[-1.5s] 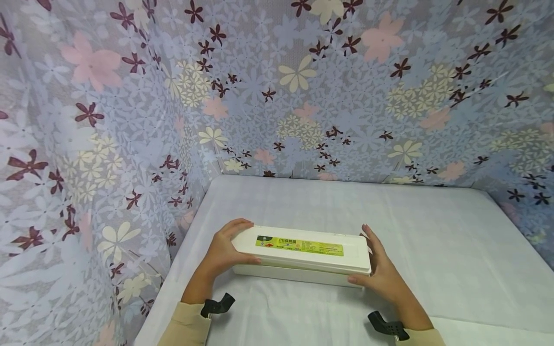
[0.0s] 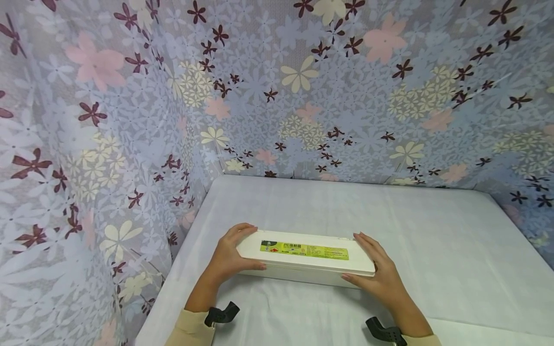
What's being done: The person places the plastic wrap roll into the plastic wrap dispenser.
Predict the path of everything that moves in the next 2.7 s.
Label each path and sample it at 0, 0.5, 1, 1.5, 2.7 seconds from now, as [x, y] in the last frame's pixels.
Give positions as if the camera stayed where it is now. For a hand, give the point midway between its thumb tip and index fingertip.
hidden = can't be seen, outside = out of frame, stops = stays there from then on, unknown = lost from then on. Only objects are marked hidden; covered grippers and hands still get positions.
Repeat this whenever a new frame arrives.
left hand: [269, 245] [267, 247] [267, 250] [269, 248] [260, 240]

